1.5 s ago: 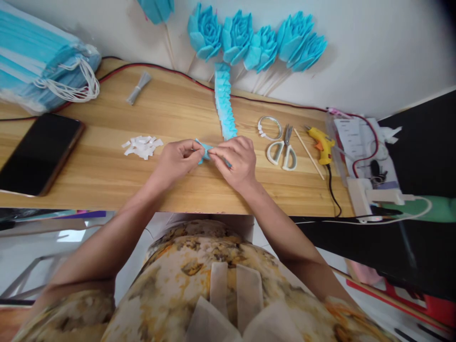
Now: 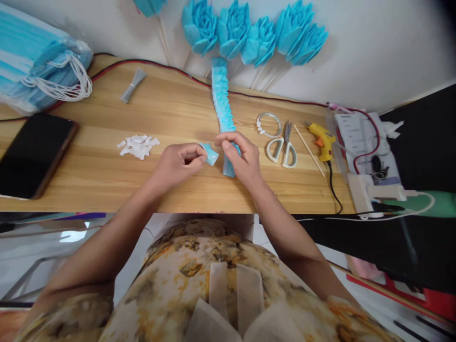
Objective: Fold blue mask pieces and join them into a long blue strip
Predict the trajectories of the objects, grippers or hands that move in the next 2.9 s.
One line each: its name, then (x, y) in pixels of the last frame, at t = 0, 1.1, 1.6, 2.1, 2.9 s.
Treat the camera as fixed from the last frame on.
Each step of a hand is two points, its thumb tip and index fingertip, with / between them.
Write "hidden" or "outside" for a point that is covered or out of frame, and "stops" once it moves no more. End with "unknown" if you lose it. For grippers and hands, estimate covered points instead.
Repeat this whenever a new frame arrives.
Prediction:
small blue mask piece: (210, 154) (211, 153) (215, 152) (226, 144) (226, 137)
left hand: (206, 159)/(204, 164) (210, 162)/(208, 173) (213, 168)/(216, 172) (212, 147)/(210, 155) (225, 137)/(213, 153)
right hand: (221, 143)/(214, 143) (216, 144)/(212, 131) (223, 142)/(217, 128) (237, 132)/(231, 120) (246, 133)/(224, 123)

